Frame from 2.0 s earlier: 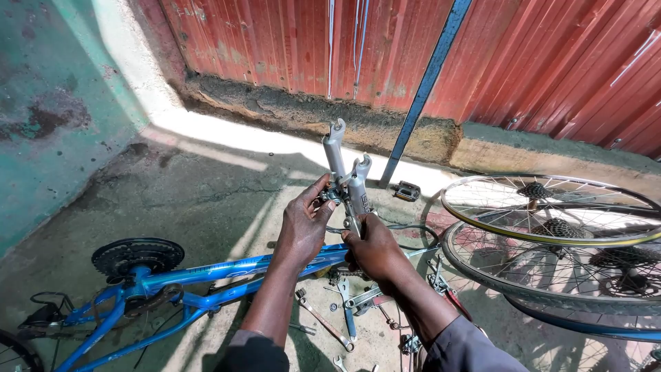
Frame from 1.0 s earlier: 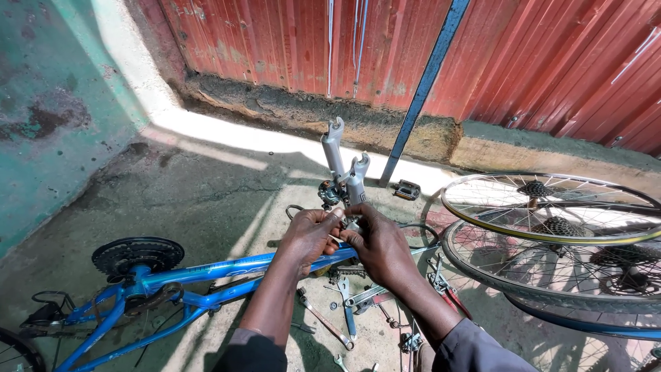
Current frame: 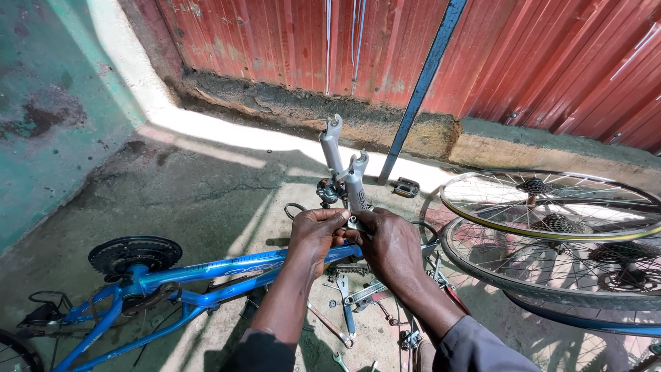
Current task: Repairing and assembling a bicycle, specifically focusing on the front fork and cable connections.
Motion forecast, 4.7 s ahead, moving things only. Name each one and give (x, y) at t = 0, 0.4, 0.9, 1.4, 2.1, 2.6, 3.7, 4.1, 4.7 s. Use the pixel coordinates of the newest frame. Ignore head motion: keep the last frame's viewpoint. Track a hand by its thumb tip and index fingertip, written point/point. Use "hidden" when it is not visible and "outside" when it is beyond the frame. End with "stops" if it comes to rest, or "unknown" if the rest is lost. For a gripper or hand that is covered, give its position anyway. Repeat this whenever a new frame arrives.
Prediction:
folding hex key multi-tool: (350, 223) (352, 221) (353, 219) (355, 213) (339, 233) (339, 227) (359, 216) (351, 210) (350, 208)
left hand: (345, 214)/(344, 216) (344, 213)/(345, 214) (346, 210)/(347, 213) (332, 199)/(319, 179) (330, 200)/(324, 183) (339, 212)/(344, 222) (346, 207)/(349, 206) (343, 203)/(347, 203) (334, 202)/(321, 177)
right hand: (345, 230)/(351, 221) (356, 229)/(354, 220) (357, 223)/(355, 214) (350, 220)/(359, 211) (359, 210)/(348, 220) (349, 205)/(337, 240) (363, 225)/(362, 214) (355, 216)/(351, 202) (343, 218)/(358, 210)

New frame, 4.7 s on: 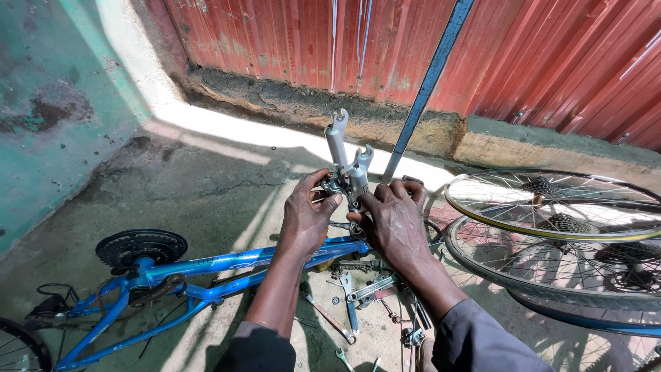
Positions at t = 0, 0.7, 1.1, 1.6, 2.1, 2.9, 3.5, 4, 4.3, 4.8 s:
folding hex key multi-tool: (354, 205) (364, 211) (368, 208) (364, 211) (359, 202) (356, 198) (352, 194) (360, 200) stops
left hand: (339, 198)/(325, 174) (337, 196)/(330, 178) (339, 198)/(330, 179) (334, 192)/(335, 168) (336, 187)/(338, 167) (336, 189)/(339, 169) (336, 191)/(341, 172) stops
right hand: (348, 214)/(362, 206) (353, 208)/(370, 221) (349, 205)/(354, 226) (347, 207)/(351, 231) (350, 207)/(355, 215) (349, 198)/(354, 206) (352, 191)/(360, 205) (349, 200)/(368, 215) (353, 201)/(364, 226) (347, 198)/(349, 215)

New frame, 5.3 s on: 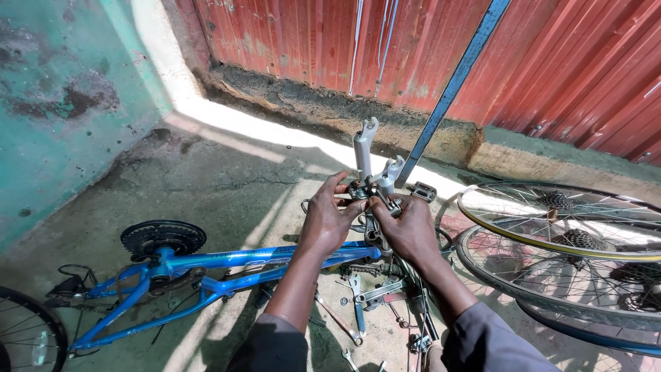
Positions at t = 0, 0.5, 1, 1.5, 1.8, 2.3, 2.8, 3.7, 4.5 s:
folding hex key multi-tool: (390, 205) (375, 285) (368, 282) (333, 336) outside outside stops
thin brake cable with black housing: hidden hidden hidden (432, 230) (432, 230) (432, 230) (432, 230) (421, 231) (400, 236)
left hand: (365, 203)/(344, 173) (358, 180)/(366, 215) (343, 187)/(364, 215) (341, 185)/(358, 211) (356, 217)/(338, 246) (364, 246)/(345, 245) (310, 244)/(313, 249) (340, 258)/(332, 250) (378, 240)/(381, 235)
right hand: (371, 206)/(386, 232) (370, 299)/(383, 292) (367, 303)/(387, 299) (333, 356)/(349, 346) outside (397, 345)/(403, 345) (387, 301)/(385, 293) (434, 230)/(424, 227) (391, 254)/(398, 246)

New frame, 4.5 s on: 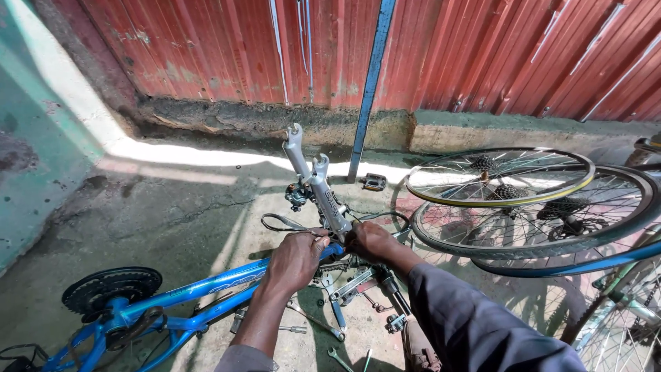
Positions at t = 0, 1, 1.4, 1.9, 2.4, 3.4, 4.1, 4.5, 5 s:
thin brake cable with black housing: (351, 231) (384, 178) (378, 190) (343, 230) (329, 233) (337, 229) (338, 230) (337, 238) (332, 242)
left hand: (324, 240)/(328, 235) (329, 270)/(318, 261) (324, 270)/(313, 260) (321, 240)/(317, 235) (312, 223)/(319, 226) (303, 224)/(310, 221) (305, 227)/(313, 224) (303, 233)/(310, 232) (311, 241)/(317, 241)
right hand: (348, 250)/(354, 241) (381, 195)/(377, 199) (377, 206)/(374, 207) (354, 231)/(349, 233) (340, 238)/(337, 242) (372, 214)/(373, 213) (367, 214)/(367, 210) (366, 216)/(366, 213) (358, 241)/(356, 237)

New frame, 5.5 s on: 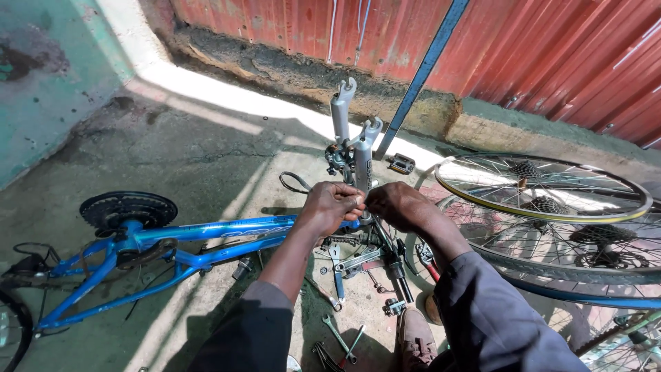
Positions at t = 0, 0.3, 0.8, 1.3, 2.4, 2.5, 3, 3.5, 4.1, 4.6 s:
thin brake cable with black housing: (365, 204) (360, 204) (360, 207) (358, 200) (345, 191) (344, 194) (339, 191) (343, 202) (334, 198) (353, 197)
left hand: (360, 198)/(358, 195) (340, 199)/(340, 195) (349, 204)/(353, 201) (346, 211)/(349, 204) (352, 197)/(353, 204) (352, 200)/(350, 207) (349, 206)/(347, 211) (355, 216)/(352, 212) (354, 217)/(354, 208) (354, 212)/(349, 207)
right hand: (373, 210)/(365, 207) (381, 210)/(378, 213) (371, 209)/(369, 211) (361, 200)/(360, 202) (344, 189)/(344, 193) (340, 190)/(342, 193) (340, 188)/(339, 191) (345, 204)/(342, 203) (341, 200)/(341, 195) (358, 193)/(357, 193)

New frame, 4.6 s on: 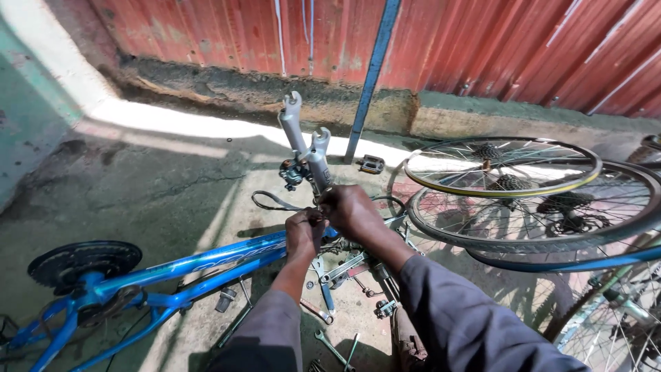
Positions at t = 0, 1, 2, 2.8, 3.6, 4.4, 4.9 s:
thin brake cable with black housing: (322, 211) (332, 197) (327, 203) (328, 210) (334, 208) (332, 209) (314, 216)
left hand: (329, 223)/(323, 219) (329, 228)/(321, 221) (322, 222)/(321, 217) (322, 223)/(323, 213) (314, 229)/(316, 211) (315, 220)/(317, 221) (297, 224)/(294, 213)

